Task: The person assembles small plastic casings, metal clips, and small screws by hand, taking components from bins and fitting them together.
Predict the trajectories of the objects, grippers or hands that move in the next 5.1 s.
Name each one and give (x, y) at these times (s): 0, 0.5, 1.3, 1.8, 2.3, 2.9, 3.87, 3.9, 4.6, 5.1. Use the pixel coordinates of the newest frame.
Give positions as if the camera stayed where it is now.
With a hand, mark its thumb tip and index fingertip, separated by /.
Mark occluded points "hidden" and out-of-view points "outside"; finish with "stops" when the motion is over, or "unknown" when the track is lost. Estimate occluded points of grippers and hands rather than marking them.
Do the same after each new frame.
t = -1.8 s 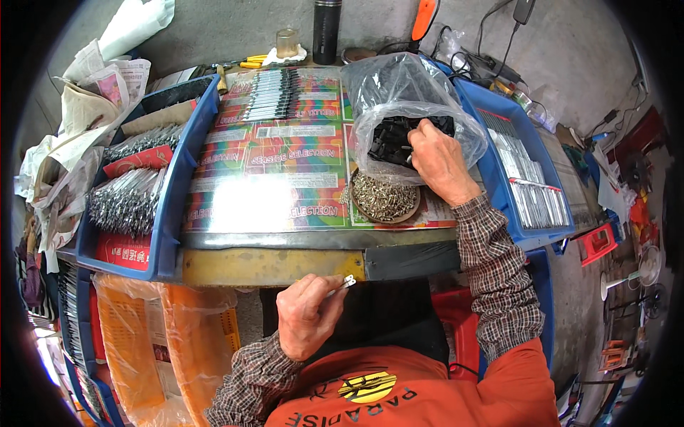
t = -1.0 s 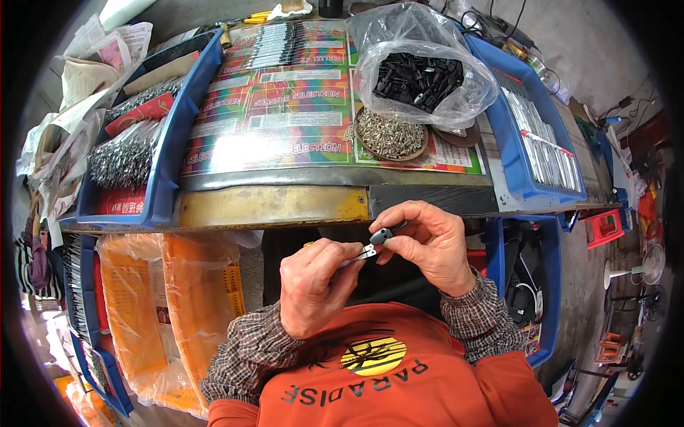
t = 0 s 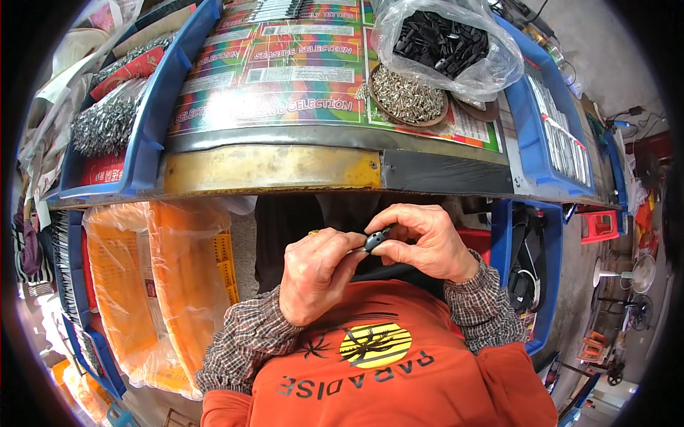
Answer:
pair of silver metal legs: (356, 250) (348, 255) (353, 260) (353, 261) (354, 261) (347, 232) (330, 220) (330, 220) (337, 224) (348, 234)
black plastic casing with stem: (375, 240) (366, 248) (368, 256) (367, 256) (368, 256) (364, 226) (346, 213) (346, 213) (353, 217) (363, 228)
small silver screw: hidden hidden hidden hidden hidden hidden hidden hidden (418, 125) (369, 222)
left hand: (359, 255)/(361, 241) (352, 258)/(353, 246) (355, 265)/(355, 255) (355, 265)/(354, 254) (354, 264)/(356, 251) (349, 236)/(349, 223) (333, 222)/(333, 213) (333, 222)/(333, 214) (338, 225)/(337, 217) (349, 239)/(353, 226)
right hand: (376, 247)/(370, 232) (369, 252)/(363, 238) (372, 259)/(366, 247) (372, 258)/(365, 249) (371, 257)/(364, 247) (397, 200)/(402, 182) (418, 133)/(421, 123) (418, 133)/(421, 123) (426, 130)/(427, 126) (375, 224)/(378, 213)

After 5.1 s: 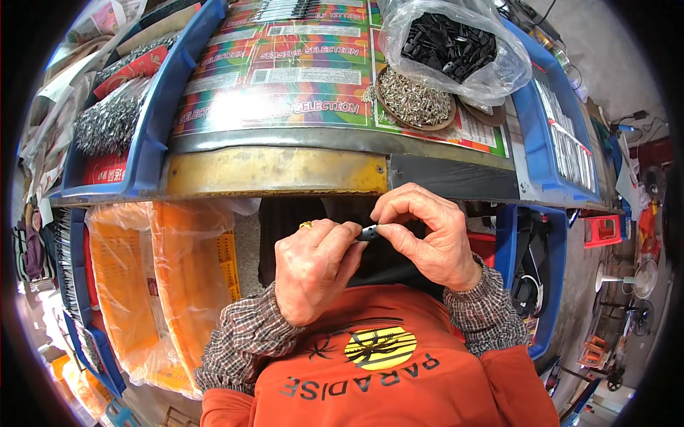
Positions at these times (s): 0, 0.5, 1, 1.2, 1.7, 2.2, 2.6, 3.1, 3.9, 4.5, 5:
pair of silver metal legs: (354, 239) hidden hidden hidden hidden hidden hidden hidden (349, 225) (355, 235) hidden
black plastic casing with stem: (369, 233) (369, 234) (368, 235) (368, 234) (373, 231) (373, 232) (381, 222) (360, 215) (364, 218) (369, 228) (367, 225)
small silver screw: hidden hidden hidden hidden hidden hidden hidden hidden (418, 156) (377, 226) (370, 227)
left hand: (354, 244)/(358, 231) (355, 246)/(358, 231) (355, 245)/(358, 231) (356, 244)/(360, 231) (357, 242)/(364, 225) (360, 239)/(365, 224) (365, 233)/(368, 216) (344, 227)/(347, 213) (348, 229)/(349, 219) (356, 240)/(358, 227) (352, 240)/(355, 225)
right hand: (381, 229)/(384, 218) (380, 231)/(381, 225) (375, 243)/(373, 227) (378, 237)/(379, 226) (373, 229)/(367, 229) (374, 227)/(368, 229) (388, 210)/(387, 207) (425, 139)/(428, 127) (423, 159)/(427, 155) (383, 229)/(388, 217) (380, 234)/(380, 223)

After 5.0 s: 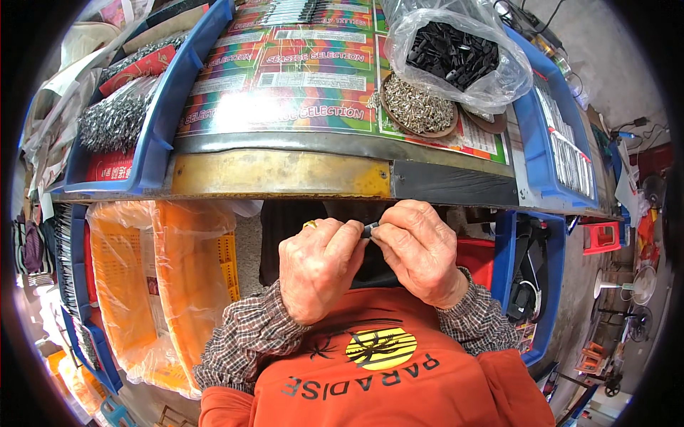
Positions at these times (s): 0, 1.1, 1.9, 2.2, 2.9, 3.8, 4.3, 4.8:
pair of silver metal legs: hidden hidden hidden hidden (356, 233) (271, 57) (282, 32) hidden
black plastic casing with stem: (369, 230) (370, 234) (373, 235) (370, 236) (372, 225) (292, 39) (307, 22) (308, 24)
left hand: (354, 243)/(357, 228) (359, 243)/(362, 225) (357, 246)/(364, 234) (360, 246)/(362, 235) (356, 239)/(358, 228) (274, 58)/(273, 50) (285, 37)/(289, 29) (286, 33)/(290, 28)
right hand: (382, 238)/(381, 227) (369, 227)/(366, 228) (379, 222)/(371, 232) (367, 226)/(366, 232) (378, 214)/(368, 218) (404, 178)/(400, 173) (399, 195)/(401, 184) (401, 194)/(403, 183)

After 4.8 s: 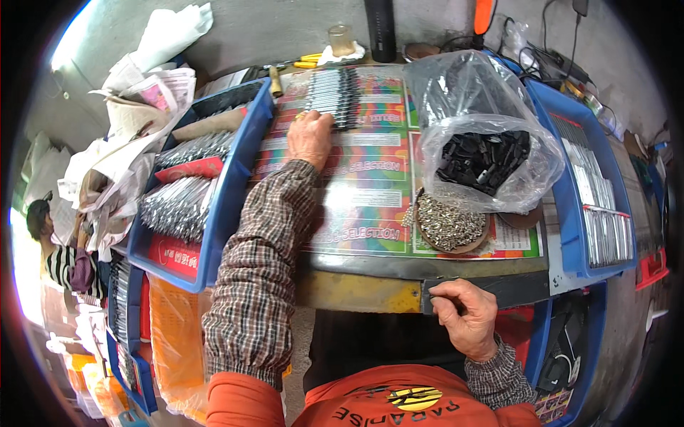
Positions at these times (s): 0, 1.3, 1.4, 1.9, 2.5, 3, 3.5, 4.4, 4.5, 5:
silver metal leg: hidden hidden hidden hidden hidden (212, 177) (277, 240) (337, 293) (353, 313) (395, 345)
silver metal leg: hidden hidden hidden hidden hidden hidden hidden (600, 228) (590, 239) (455, 331)
left hand: (326, 127)/(328, 122) (217, 169)/(217, 164) (216, 170)/(216, 164) (216, 168)/(211, 170) (196, 167)/(189, 165) (211, 185)/(211, 184) (275, 240)/(276, 242) (337, 292)/(338, 289) (351, 306)/(356, 299) (398, 341)/(401, 331)
right hand: (432, 301)/(434, 292) (442, 277)/(441, 272) (441, 277)/(439, 272) (438, 289)/(439, 282) (594, 226)/(595, 223) (585, 228)/(588, 228) (584, 228)/(590, 229) (595, 232)/(598, 227) (587, 238)/(585, 233) (445, 334)/(449, 334)

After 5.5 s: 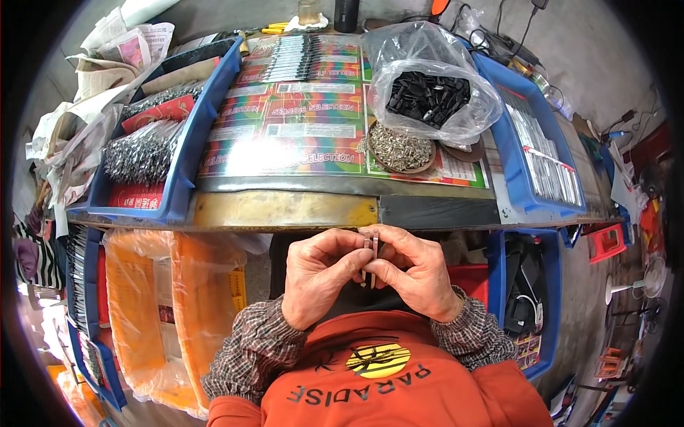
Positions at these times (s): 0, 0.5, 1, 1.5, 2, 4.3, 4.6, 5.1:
silver metal leg: (366, 259) (370, 260) (370, 260) (369, 283) (382, 248) (367, 260) (366, 264) (364, 275)
silver metal leg: (374, 260) (374, 261) (375, 261) (372, 285) (385, 252) (367, 265) (367, 268) (364, 278)
black plastic casing with stem: hidden hidden hidden hidden hidden (390, 251) (388, 254) (380, 268)
left hand: (364, 252)/(369, 243) (366, 250)/(371, 243) (370, 250)/(372, 247) (375, 276)/(380, 273) (382, 260)/(381, 242) (357, 269)/(361, 258) (358, 272)/(364, 261) (362, 279)/(366, 269)
right hand: (369, 264)/(364, 226) (369, 264)/(363, 228) (371, 262)/(362, 225) (387, 266)/(379, 253) (394, 246)/(388, 236) (396, 255)/(392, 237) (393, 259)/(387, 242) (387, 267)/(378, 257)

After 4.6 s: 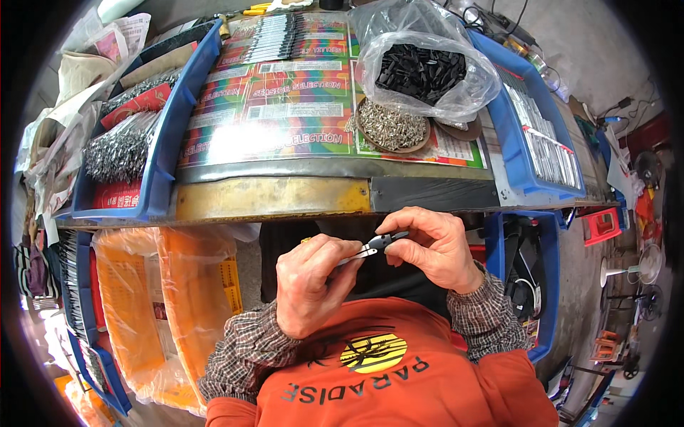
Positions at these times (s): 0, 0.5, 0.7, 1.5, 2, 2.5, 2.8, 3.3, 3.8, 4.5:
silver metal leg: (358, 252) (356, 264) (358, 267) hidden hidden hidden hidden hidden hidden hidden
silver metal leg: (359, 256) (357, 267) (359, 269) hidden hidden hidden (340, 243) (328, 242) (337, 248) hidden
black plastic casing with stem: (382, 241) (374, 256) (373, 261) (374, 275) (373, 274) (373, 256) (356, 234) (344, 233) (353, 238) (361, 248)
small silver screw: hidden hidden hidden hidden hidden hidden hidden hidden (391, 166) (364, 244)
left hand: (350, 261)/(356, 249) (355, 268)/(359, 258) (358, 271)/(361, 260) (362, 283)/(361, 274) (361, 281)/(360, 272) (360, 265)/(362, 253) (343, 243)/(343, 232) (332, 241)/(329, 232) (339, 248)/(338, 239) (350, 260)/(352, 247)
right hand: (388, 246)/(380, 228) (381, 255)/(371, 244) (377, 263)/(368, 252) (377, 278)/(372, 264) (376, 278)/(372, 264) (376, 263)/(373, 244) (404, 178)/(407, 164) (400, 158)/(399, 152) (395, 168)/(399, 162) (371, 244)/(373, 235)

